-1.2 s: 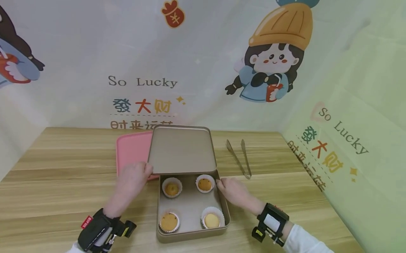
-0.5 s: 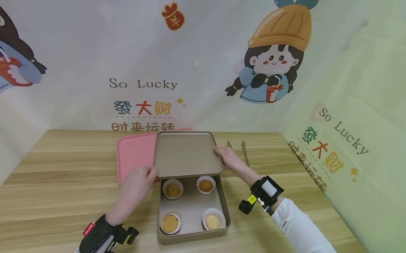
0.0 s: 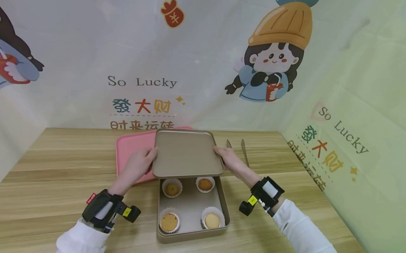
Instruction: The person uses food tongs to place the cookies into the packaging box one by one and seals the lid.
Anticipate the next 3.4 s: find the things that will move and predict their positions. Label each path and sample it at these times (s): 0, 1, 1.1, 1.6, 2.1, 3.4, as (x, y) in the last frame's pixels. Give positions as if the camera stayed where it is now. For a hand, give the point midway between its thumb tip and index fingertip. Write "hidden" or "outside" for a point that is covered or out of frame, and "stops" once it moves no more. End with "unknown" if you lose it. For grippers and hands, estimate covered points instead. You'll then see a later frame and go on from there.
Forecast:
gold metal box lid: (187, 153) (186, 152) (188, 156) (190, 186) (192, 197) (192, 198)
left hand: (155, 152) (158, 150) (158, 155) (160, 179) (161, 189) (163, 191)
right hand: (208, 149) (205, 139) (205, 144) (206, 170) (207, 177) (208, 179)

